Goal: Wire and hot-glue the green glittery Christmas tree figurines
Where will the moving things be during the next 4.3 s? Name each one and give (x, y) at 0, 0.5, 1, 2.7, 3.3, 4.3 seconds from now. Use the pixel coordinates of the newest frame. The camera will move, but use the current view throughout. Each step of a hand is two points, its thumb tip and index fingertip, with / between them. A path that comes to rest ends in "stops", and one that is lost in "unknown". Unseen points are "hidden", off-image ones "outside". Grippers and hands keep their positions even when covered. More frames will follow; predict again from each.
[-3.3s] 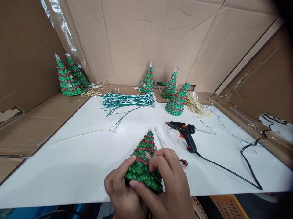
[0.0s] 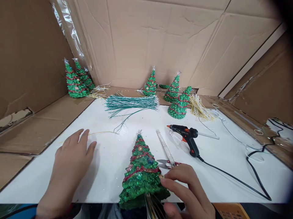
yellow and white wire pair: (90, 134) (91, 141) (195, 182) (171, 140) (171, 143) (166, 141)
left hand: (92, 137)/(88, 134) (85, 145)/(87, 153) (144, 176)/(154, 179) (138, 190)/(143, 197) (141, 184)/(145, 188) (143, 182)/(149, 185)
right hand: (169, 205)/(162, 185) (193, 183)/(182, 180) (165, 177)/(162, 181) (162, 147)/(164, 164) (158, 160)/(163, 181) (152, 166)/(157, 182)

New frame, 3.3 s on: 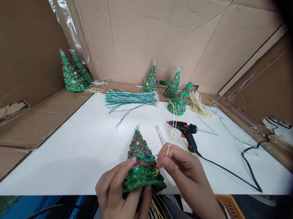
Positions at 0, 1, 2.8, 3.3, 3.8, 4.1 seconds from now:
black and orange hot glue gun: (185, 129) (185, 129) (185, 129) (184, 129) (189, 136) (211, 162)
right hand: (158, 154)/(162, 174) (151, 160)/(156, 175) (178, 157)/(177, 149) (184, 140)/(189, 135) (185, 143)/(181, 142) (192, 168)/(191, 176)

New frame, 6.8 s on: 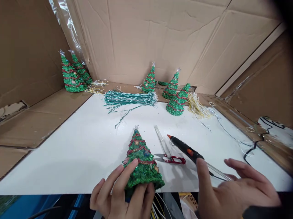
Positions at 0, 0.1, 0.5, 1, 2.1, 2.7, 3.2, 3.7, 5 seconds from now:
left hand: (140, 175)/(147, 187) (140, 175)/(147, 186) (141, 175)/(147, 186) (140, 179)/(145, 188) (149, 178)/(147, 178) (145, 179)/(146, 181) (146, 180)/(145, 182) (144, 178)/(146, 181) (142, 178)/(144, 186)

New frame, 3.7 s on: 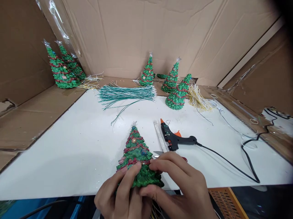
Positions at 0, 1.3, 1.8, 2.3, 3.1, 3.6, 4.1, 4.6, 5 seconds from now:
right hand: (141, 185)/(149, 174) (146, 179)/(148, 179) (145, 179)/(147, 177) (147, 181)/(147, 177) (148, 182)/(149, 178) (148, 185)/(150, 180) (147, 181)/(147, 176) (148, 181)/(148, 176) (148, 183)/(149, 178)

